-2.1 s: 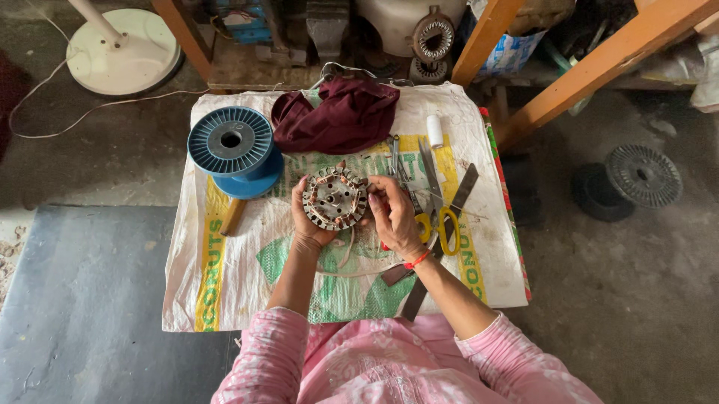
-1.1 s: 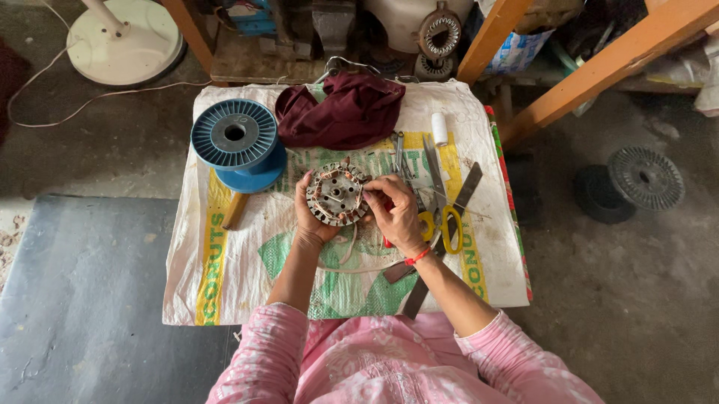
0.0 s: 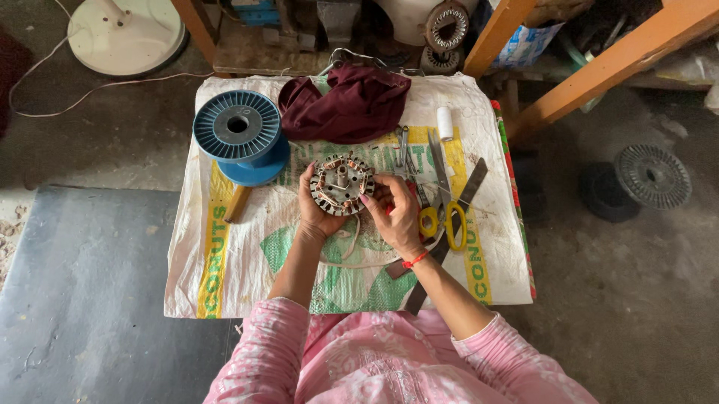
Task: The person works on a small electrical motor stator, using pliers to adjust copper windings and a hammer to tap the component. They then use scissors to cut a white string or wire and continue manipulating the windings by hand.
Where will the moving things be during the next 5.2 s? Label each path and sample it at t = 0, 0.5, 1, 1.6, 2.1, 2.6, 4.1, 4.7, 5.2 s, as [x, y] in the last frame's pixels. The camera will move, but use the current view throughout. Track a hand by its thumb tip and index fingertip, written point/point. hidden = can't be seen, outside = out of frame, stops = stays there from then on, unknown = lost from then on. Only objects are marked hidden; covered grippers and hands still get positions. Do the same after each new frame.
left hand: [309, 165]/[347, 162] [308, 165]/[346, 162] [309, 163]/[347, 160] [308, 163]/[345, 159] [310, 161]/[338, 136] [307, 175]/[345, 153] [304, 178]/[337, 168] stops
right hand: [363, 196]/[374, 180] [361, 194]/[372, 179] [353, 200]/[371, 176] [355, 199]/[373, 173] [394, 180]/[394, 172] [392, 184]/[388, 179] [368, 193]/[352, 187] [365, 189]/[350, 186] [362, 184]/[359, 188]

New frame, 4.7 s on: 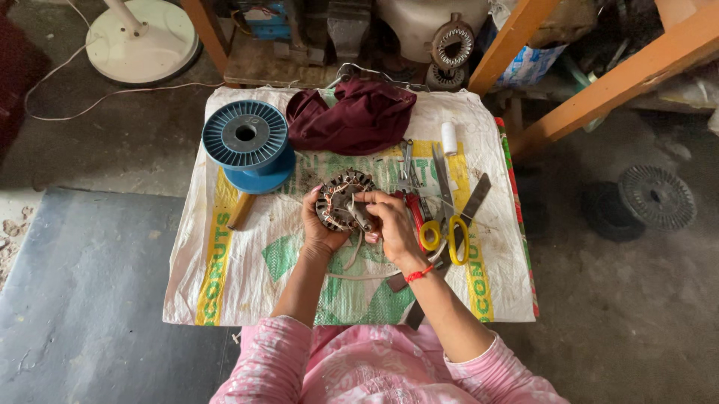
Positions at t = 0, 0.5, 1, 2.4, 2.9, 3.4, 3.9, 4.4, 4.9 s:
right hand: [371, 204]/[356, 200] [369, 198]/[365, 202] [334, 229]/[357, 196] [374, 204]/[355, 195] stops

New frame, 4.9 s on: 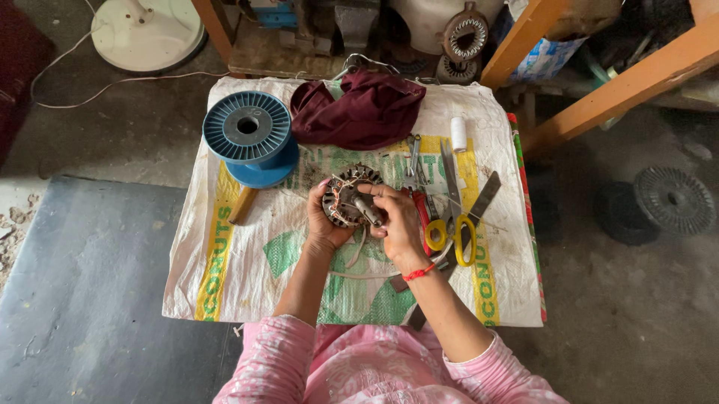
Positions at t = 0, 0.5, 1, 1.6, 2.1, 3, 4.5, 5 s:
right hand: [381, 202]/[364, 196] [319, 179]/[327, 157] [328, 177]/[333, 171] [346, 172]/[356, 167] [362, 174]/[369, 173] [367, 224]/[370, 217] [377, 222]/[379, 220] [385, 217]/[387, 216]

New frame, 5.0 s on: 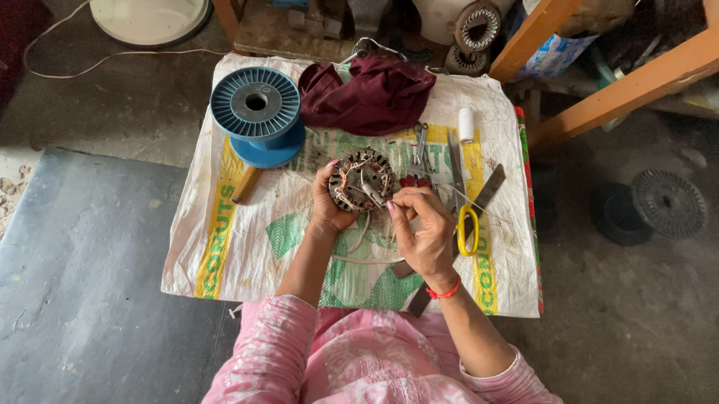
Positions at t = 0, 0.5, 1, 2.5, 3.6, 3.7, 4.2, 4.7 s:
left hand: [331, 164]/[359, 160] [331, 163]/[358, 160] [330, 162]/[360, 159] [331, 164]/[362, 161] [332, 159]/[359, 157] [332, 160]/[360, 156] [320, 154]/[363, 152] [320, 158]/[359, 153]
right hand: [393, 205]/[396, 203] [393, 205]/[390, 203] [391, 209]/[390, 210] [384, 198]/[386, 182] [386, 195]/[384, 181] [387, 194]/[385, 180] [412, 175]/[421, 164] [405, 192]/[403, 171]

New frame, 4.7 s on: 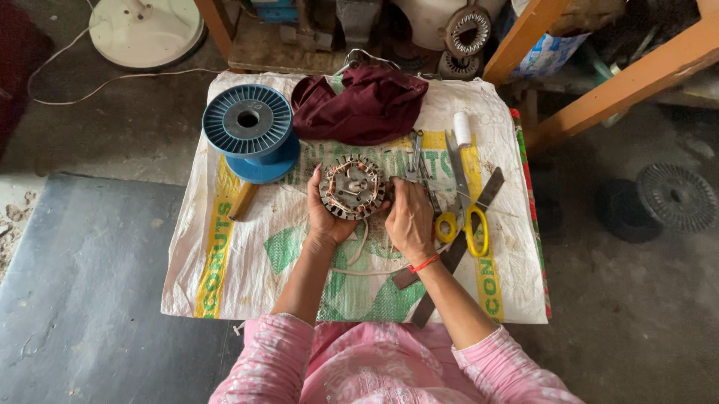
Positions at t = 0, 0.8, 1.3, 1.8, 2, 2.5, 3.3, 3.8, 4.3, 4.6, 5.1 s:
round metal motor stator with copper windings and shaft: [353, 187] [353, 188] [359, 187] [357, 183] [360, 172] [371, 126] [352, 149] [356, 154] stops
left hand: [314, 170]/[354, 163] [319, 172]/[351, 165] [327, 174]/[351, 164] [323, 174]/[341, 161] [317, 168]/[354, 152] [324, 102]/[387, 98] [313, 131]/[357, 119] [323, 135]/[360, 129] stops
right hand: [401, 199]/[398, 178] [398, 201]/[395, 181] [402, 203]/[402, 178] [417, 188]/[422, 164] [411, 190]/[416, 164] [406, 191]/[410, 170] [405, 189]/[407, 176] stops

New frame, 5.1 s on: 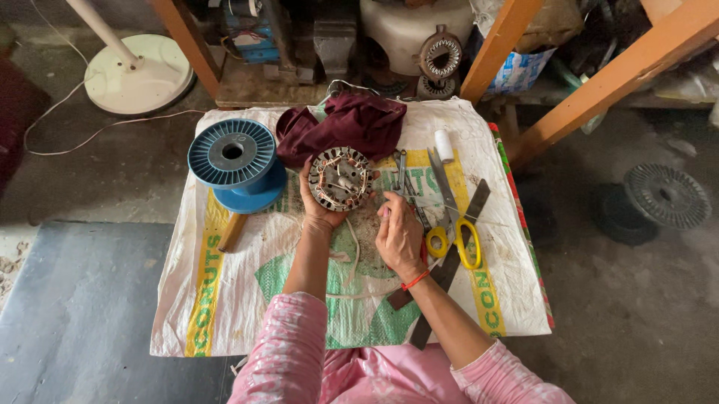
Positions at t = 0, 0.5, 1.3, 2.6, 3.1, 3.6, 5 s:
round metal motor stator with copper windings and shaft: [339, 178] [342, 177] [345, 175] [263, 166] [234, 159] [304, 164] [349, 166]
blue plastic wire spool: [237, 164] [237, 164] [237, 164] [237, 156] [336, 154] [346, 204] [350, 205]
left hand: [304, 162]/[345, 154] [307, 161]/[347, 152] [310, 159]/[341, 153] [212, 172]/[226, 146] [184, 155]/[213, 125] [298, 153]/[297, 130] [364, 186]/[352, 128]
right hand: [387, 211]/[387, 194] [387, 209]/[387, 195] [381, 207]/[385, 193] [299, 160]/[290, 165] [364, 153]/[364, 145] [373, 194]/[371, 187] [398, 191]/[394, 191]

